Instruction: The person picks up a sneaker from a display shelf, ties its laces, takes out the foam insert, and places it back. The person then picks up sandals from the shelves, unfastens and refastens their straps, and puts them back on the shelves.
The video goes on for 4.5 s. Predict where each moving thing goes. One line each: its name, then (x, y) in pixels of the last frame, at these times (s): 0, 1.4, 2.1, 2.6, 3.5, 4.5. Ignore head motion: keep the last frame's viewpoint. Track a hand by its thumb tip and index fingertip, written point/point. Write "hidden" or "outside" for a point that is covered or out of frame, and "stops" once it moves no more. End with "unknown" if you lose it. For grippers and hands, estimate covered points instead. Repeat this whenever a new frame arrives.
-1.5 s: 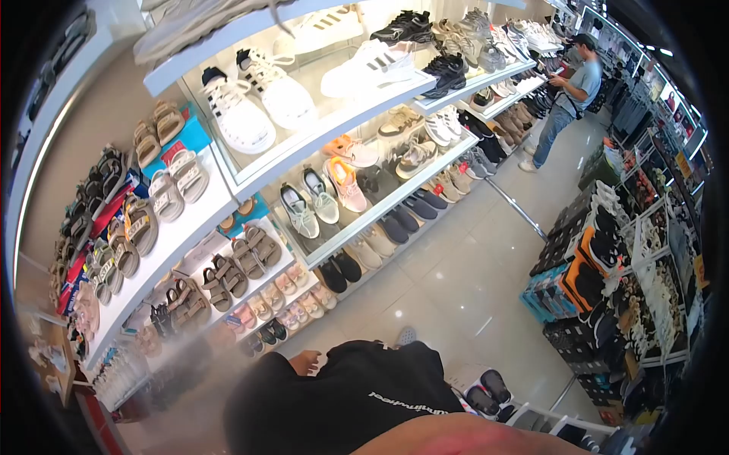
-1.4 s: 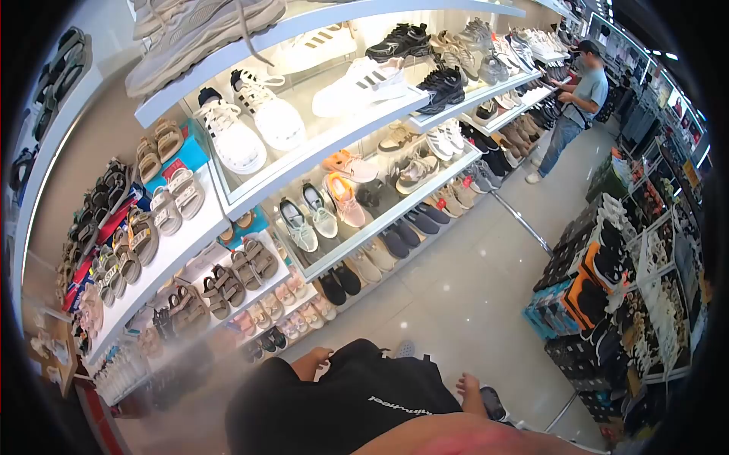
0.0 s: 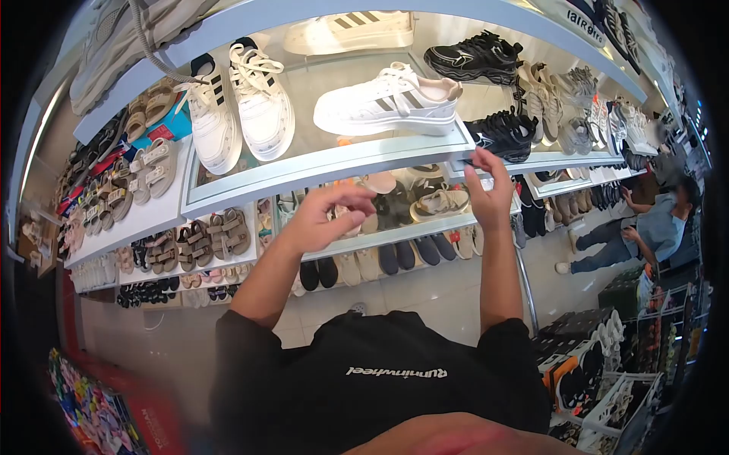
white sneaker with brown stripes: (387, 105) (378, 103) (374, 108) (381, 124) (398, 132) (401, 132)
left hand: (362, 216)/(370, 193) (350, 108)/(330, 98) (344, 108)/(332, 104) (346, 111)/(350, 131) (372, 67)/(369, 93) (353, 77)/(339, 84)
right hand: (467, 172)/(477, 153) (399, 120)/(422, 86) (398, 116)/(423, 86) (406, 94)/(409, 75) (401, 73)/(398, 68) (450, 38)/(451, 38)

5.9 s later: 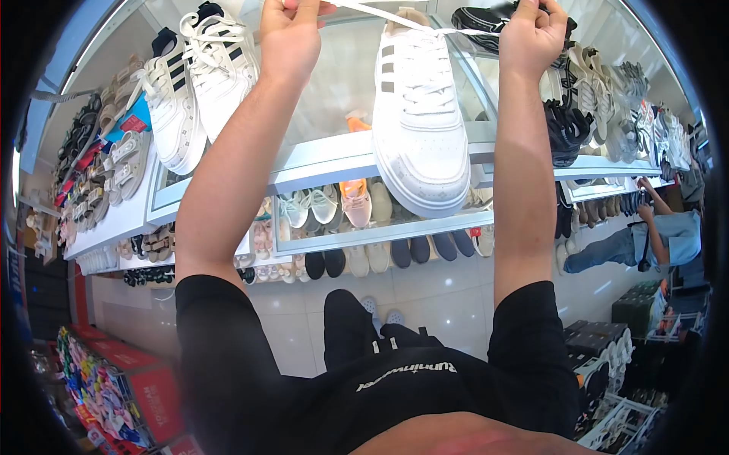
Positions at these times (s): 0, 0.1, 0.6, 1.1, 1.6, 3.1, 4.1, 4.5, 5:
left hand: outside/(304, 2) (327, 2)/outside (391, 45)/(388, 28) (403, 56)/(415, 33) (408, 71)/(428, 38) (391, 69)/(357, 2) (367, 36)/(340, 4) (389, 44)/(382, 45) (389, 44)/(388, 25)
right hand: (527, 0)/outside outside (441, 28)/(435, 20) (428, 27)/(426, 21) (428, 18)/(435, 20) outside outside (484, 2)/outside (432, 3)/(431, 19)

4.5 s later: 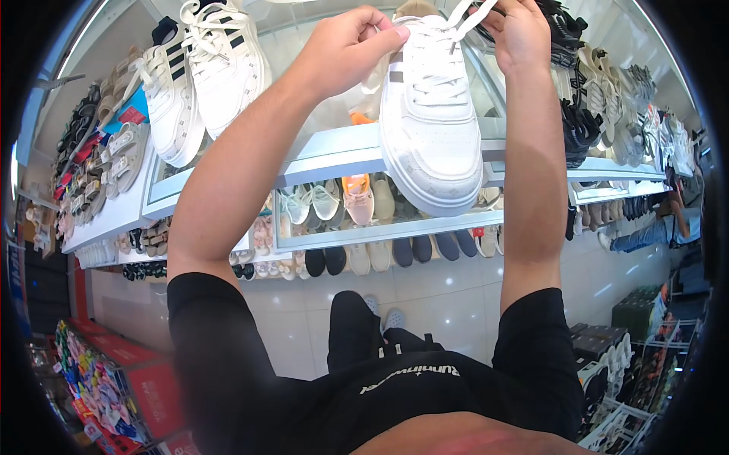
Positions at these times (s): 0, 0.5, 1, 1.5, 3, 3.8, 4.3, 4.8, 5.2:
white sneaker with brown stripes: (429, 111) (430, 108) (430, 110) (430, 110) (430, 114) (427, 104) (419, 106) (418, 99) (411, 95)
left hand: (399, 33)/(391, 34) (398, 33)/(397, 14) (381, 7)/(393, 1) outside/(395, 7) (396, 30)/(393, 21) (402, 21)/(402, 7) (383, 9)/outside (401, 32)/(375, 13) (397, 32)/(352, 22)
right hand: outside outside/(442, 10) (435, 2)/(433, 2) outside (425, 14)/(410, 4) (424, 12)/outside (401, 20)/(399, 2) (416, 17)/(416, 9) (418, 15)/(421, 14)

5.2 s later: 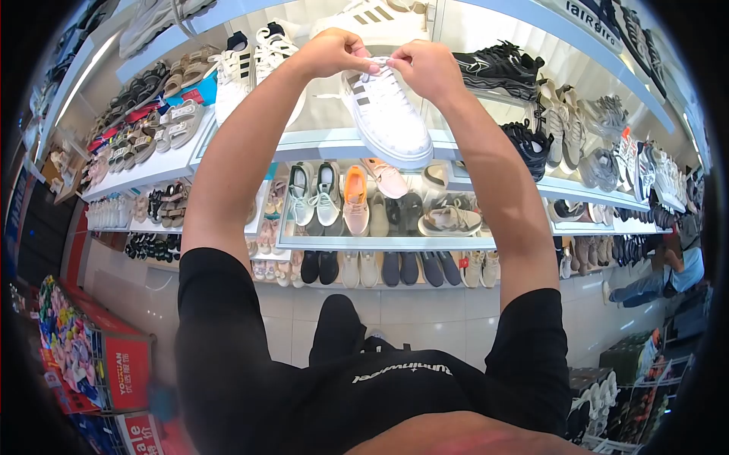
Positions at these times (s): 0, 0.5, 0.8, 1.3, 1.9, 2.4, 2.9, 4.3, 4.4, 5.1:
white sneaker with brown stripes: (385, 108) (386, 112) (384, 107) (385, 109) (386, 107) (397, 114) (383, 94) (386, 95) (388, 94) (377, 97)
left hand: (378, 71)/(356, 64) (361, 67)/(342, 70) (347, 71)/(334, 71) (340, 78)/(327, 75) (403, 143)/(355, 110) (404, 176)/(366, 112) (353, 118)/(330, 88) (350, 119)/(328, 88) stops
right hand: (392, 62)/(396, 61) (407, 68)/(407, 69) (411, 79)/(412, 77) (413, 81)/(417, 78) (381, 87)/(379, 57) (384, 83)/(409, 67) (409, 104)/(420, 77) (415, 90)/(436, 68) (416, 89)/(443, 68) (406, 94)/(425, 81)

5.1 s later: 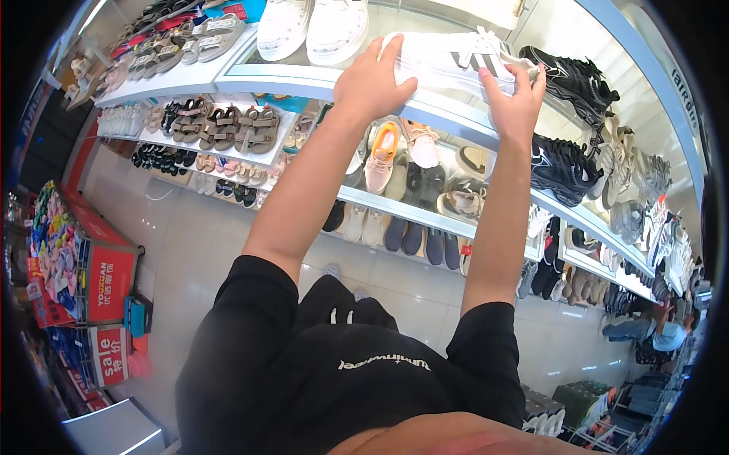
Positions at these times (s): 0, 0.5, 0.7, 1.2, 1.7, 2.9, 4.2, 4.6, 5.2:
white sneaker with brown stripes: (450, 63) (455, 64) (451, 65) (449, 69) (451, 68) (458, 62) (454, 71) (463, 79) (474, 81)
white foam shoe insert: hidden hidden hidden hidden hidden (512, 77) hidden hidden (512, 167)
left hand: (411, 81)/(395, 39) (411, 82)/(396, 39) (411, 79)/(394, 40) (411, 82)/(392, 40) (410, 80)/(395, 38) (425, 80)/(386, 22) (418, 93)/(381, 34) (431, 99)/(454, 44) (427, 90)/(450, 42)
right hand: (483, 72)/(505, 66) (484, 73)/(505, 65) (484, 73)/(506, 66) (490, 75)/(508, 68) (489, 71)/(507, 65) (504, 81)/(516, 69) (507, 109)/(517, 89) (505, 112)/(511, 98) (502, 183)/(521, 171)

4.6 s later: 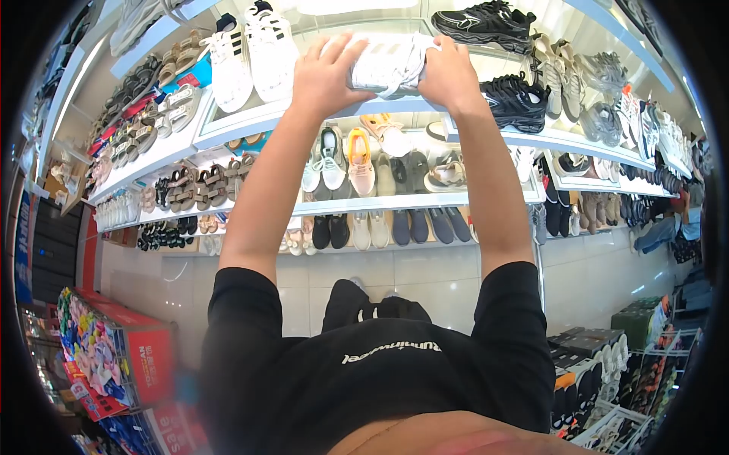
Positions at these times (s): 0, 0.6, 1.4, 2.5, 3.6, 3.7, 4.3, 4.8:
white sneaker with brown stripes: (382, 65) (390, 62) (375, 53) (368, 53) (374, 51) (378, 49) (388, 53) (380, 54)
white foam shoe insert: hidden (448, 114) (401, 219) (417, 54) (412, 49) (417, 47) (413, 37) hidden
left hand: (365, 92)/(360, 41) (359, 86)/(357, 41) (354, 82)/(333, 36) (353, 82)/(332, 38) (356, 72)/(347, 37) (359, 71)/(351, 37) (365, 62)/(356, 44) (364, 62)/(356, 42)
right hand: (428, 75)/(429, 61) (445, 130)/(459, 114) (398, 232)/(413, 225) (421, 76)/(432, 37) (414, 44)/(420, 39) (417, 41)/(423, 37) (423, 43)/(416, 30) (400, 30)/(399, 30)

